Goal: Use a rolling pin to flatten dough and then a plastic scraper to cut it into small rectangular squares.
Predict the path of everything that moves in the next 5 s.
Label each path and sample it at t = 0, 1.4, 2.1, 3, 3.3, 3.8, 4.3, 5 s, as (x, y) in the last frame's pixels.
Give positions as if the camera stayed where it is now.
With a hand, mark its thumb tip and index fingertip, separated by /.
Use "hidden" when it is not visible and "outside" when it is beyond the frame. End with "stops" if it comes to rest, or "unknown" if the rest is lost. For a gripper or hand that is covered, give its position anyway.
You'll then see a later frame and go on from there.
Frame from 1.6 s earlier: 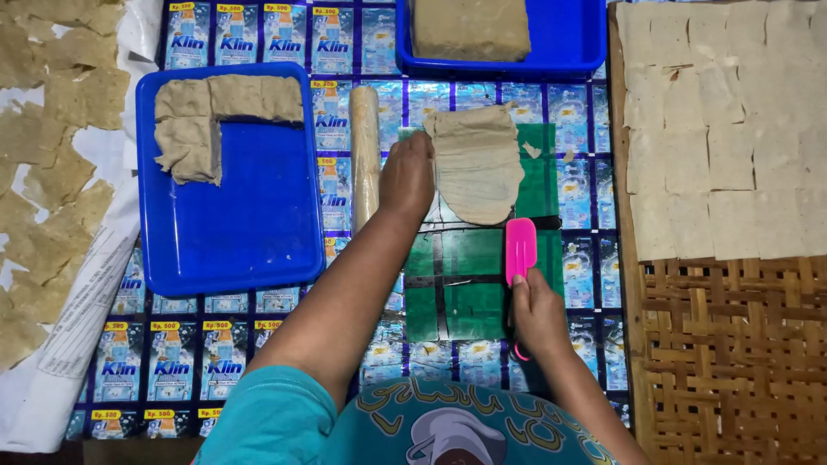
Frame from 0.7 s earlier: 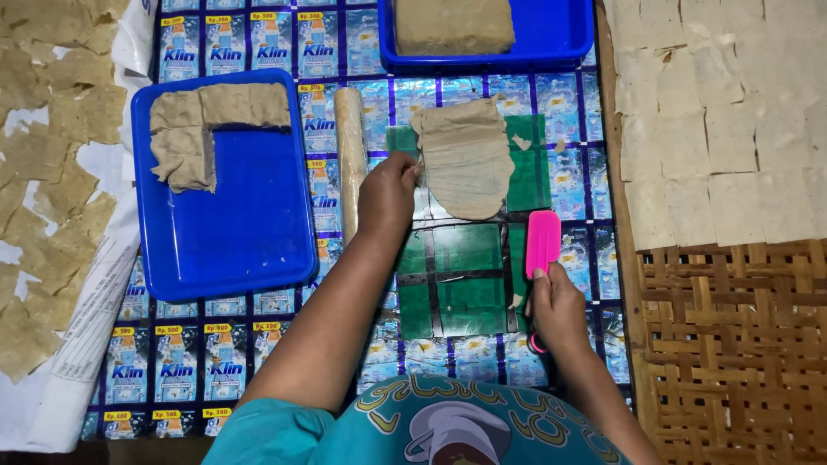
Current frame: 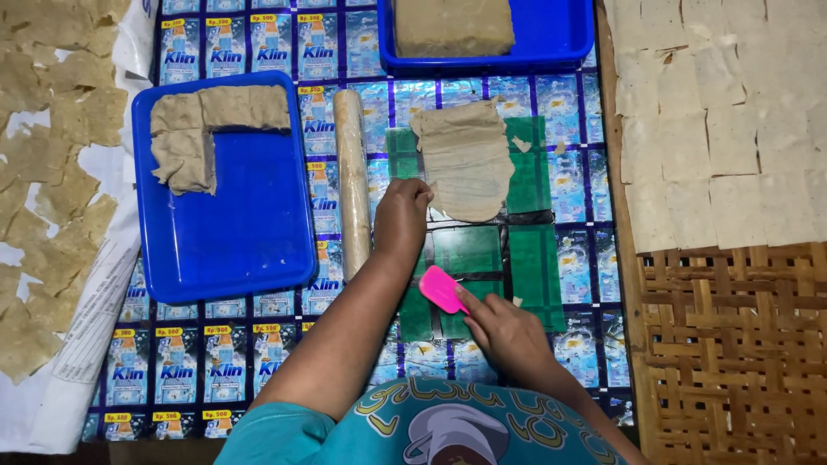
wooden rolling pin: (353, 183) (438, 166) (443, 191) (437, 134) (440, 144) (445, 188) (431, 167) (347, 166)
pink plastic scraper: (468, 307) (447, 292) (447, 292) (447, 292) (447, 292) (447, 292) (443, 293) (451, 302)
left hand: (427, 197)/(425, 194) (401, 144)/(387, 109) (411, 207)/(407, 171) (393, 107)/(373, 72) (399, 134)/(387, 98) (416, 212)/(411, 176) (415, 224)/(384, 198) (367, 219)/(355, 187)
right hand: (468, 321)/(460, 287) (476, 120)/(481, 70) (475, 203)/(508, 156) (476, 67)/(495, 26) (477, 110)/(482, 69) (490, 202)/(502, 165) (449, 269)/(450, 251) (429, 299)/(418, 282)

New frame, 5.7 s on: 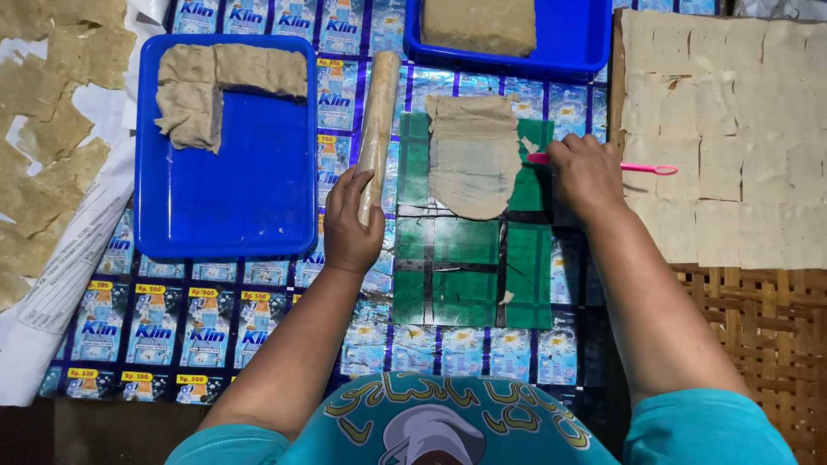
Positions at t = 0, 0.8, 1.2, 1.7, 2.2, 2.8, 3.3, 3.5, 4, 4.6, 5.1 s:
pink plastic scraper: (597, 164) (557, 146) (527, 148) (486, 145) (570, 193) (543, 194) (494, 192) (480, 196) (514, 268) (504, 262) (506, 220)
right hand: (557, 163)/(557, 163) (518, 152)/(520, 150) (490, 151)/(491, 151) (457, 149)/(455, 145) (527, 194)/(533, 193) (502, 195)/(507, 197) (462, 194)/(462, 195) (450, 196)/(451, 194) (518, 231)/(529, 234) (504, 224)/(515, 224) (507, 183)/(518, 184)

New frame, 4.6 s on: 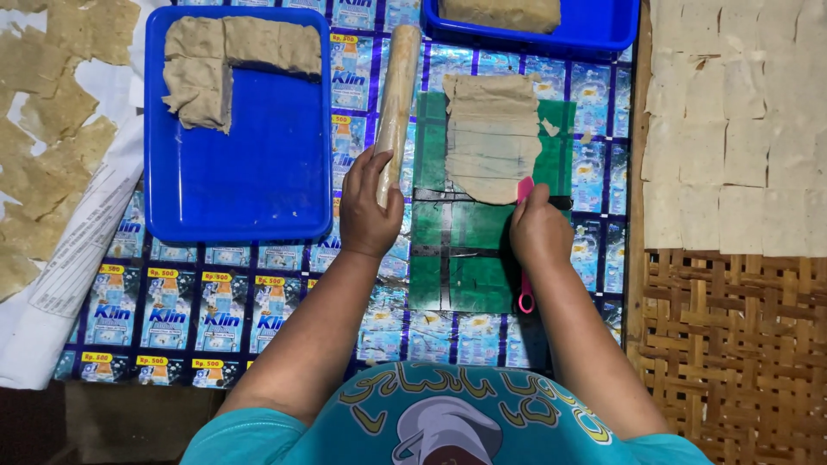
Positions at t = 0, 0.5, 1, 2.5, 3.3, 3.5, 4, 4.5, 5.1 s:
pink plastic scraper: (526, 242) (530, 200) (485, 229) (535, 197) (595, 164) (580, 162) (520, 222) (575, 237) (569, 224)
long dough strip: hidden hidden hidden hidden (534, 128) (552, 125) (555, 133) stops
left hand: (393, 187)/(392, 152) (392, 187)/(392, 153) (393, 187)/(392, 155) (391, 186)/(390, 153) (386, 189)/(385, 155) (386, 189)/(386, 155) (387, 190)/(386, 156) (389, 187)/(387, 153) (396, 189)/(411, 164)
right hand: (524, 203)/(535, 204) (528, 160)/(538, 161) (479, 188)/(489, 190) (535, 175)/(541, 162) (563, 146)/(561, 145) (572, 156)/(582, 159) (514, 218)/(524, 222) (566, 237)/(543, 217) (563, 228)/(534, 213)

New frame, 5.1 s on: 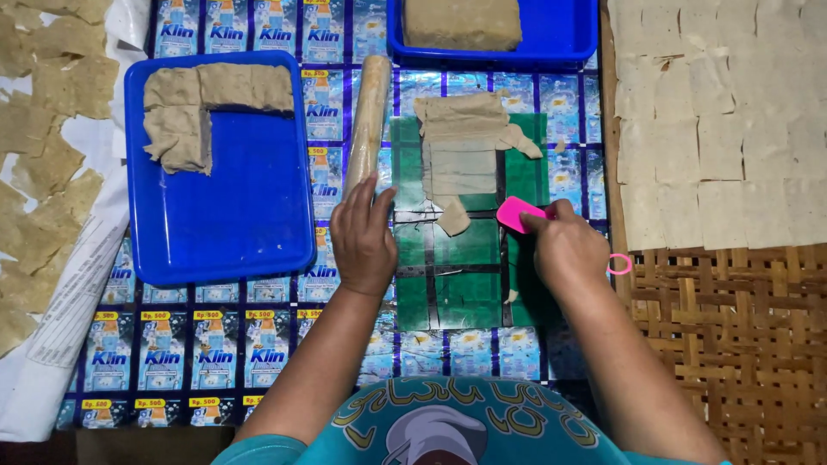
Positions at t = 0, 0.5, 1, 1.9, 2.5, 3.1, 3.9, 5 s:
wooden rolling pin: (366, 145) (365, 158) (365, 158) (365, 158) (365, 158) (365, 158) (459, 181) (456, 182)
pink plastic scraper: (556, 232) (547, 190) (524, 215) (527, 190) (530, 177) hidden hidden (582, 213)
left hand: (381, 213)/(394, 189) (481, 192)/(474, 178) (423, 152)/(414, 153) (493, 200)/(482, 187) (492, 195)/(480, 190) (453, 206)/(444, 199) (417, 216)/(428, 174) (426, 159)/(417, 126)
right hand: (550, 237)/(521, 224) (525, 188)/(522, 192) (524, 240)/(520, 210) (501, 192)/(505, 214) (500, 184)/(505, 203) (503, 189)/(511, 182) (560, 155)/(557, 146) (487, 151)/(517, 111)

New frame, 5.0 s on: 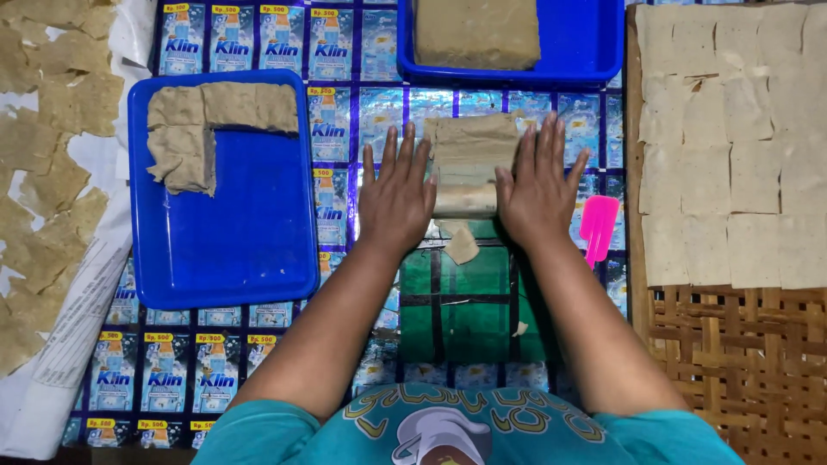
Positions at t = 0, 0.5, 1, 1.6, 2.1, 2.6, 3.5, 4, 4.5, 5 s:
wooden rolling pin: (465, 200) (461, 199) (398, 167) (373, 177) (377, 175) (378, 174) (376, 206) stops
pink plastic scraper: (596, 236) (589, 241) (583, 244) (548, 225) (534, 172) (538, 172) (523, 218) (517, 216) (528, 273) (507, 214)
small dough offcut: (460, 243) (460, 243) (460, 243) (460, 243) (460, 243) (460, 243) (460, 243) (456, 249) (451, 254) (447, 259)
left hand: (434, 177)/(426, 142) (447, 197)/(423, 150) (388, 218)/(357, 194) (388, 223)/(350, 195) (381, 223)/(351, 188) (381, 223)/(351, 188) (455, 245)/(452, 210) (482, 258)/(487, 244) (467, 276)/(474, 264) (459, 291)/(466, 278)
right hand: (498, 168)/(531, 127) (560, 171)/(576, 146) (583, 270)/(596, 238) (548, 235)/(553, 236) (527, 174)/(532, 175) (532, 175)/(533, 177) (518, 225)/(530, 233) (513, 224)/(524, 225) (525, 285)/(535, 287) (501, 213)/(504, 213)

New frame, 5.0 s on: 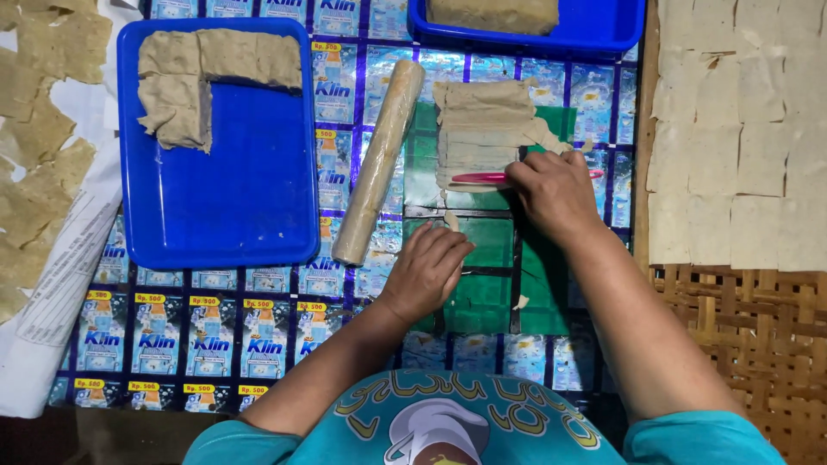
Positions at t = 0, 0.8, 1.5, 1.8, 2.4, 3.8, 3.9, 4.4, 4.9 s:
pink plastic scraper: (519, 177) (544, 178) (550, 228) (519, 257) (472, 238) (463, 191) (463, 190) (466, 236) (574, 238)
small dough offcut: (452, 223) (453, 223) (458, 241) (459, 248) (450, 243) stops
left hand: (463, 257)/(471, 243) (465, 256)/(473, 243) (470, 265)/(475, 241) (465, 261)/(471, 236) (414, 227)/(425, 193) (425, 219)/(425, 212) (421, 223)/(426, 213) (418, 223)/(424, 199) (417, 222)/(426, 203)
right hand: (512, 177)/(515, 178) (536, 180)/(536, 182) (546, 234)/(544, 243) (519, 243)/(513, 253) (473, 253)/(475, 244) (460, 196)/(470, 199) (460, 194)/(469, 195) (464, 235)/(471, 233) (572, 242)/(553, 219)

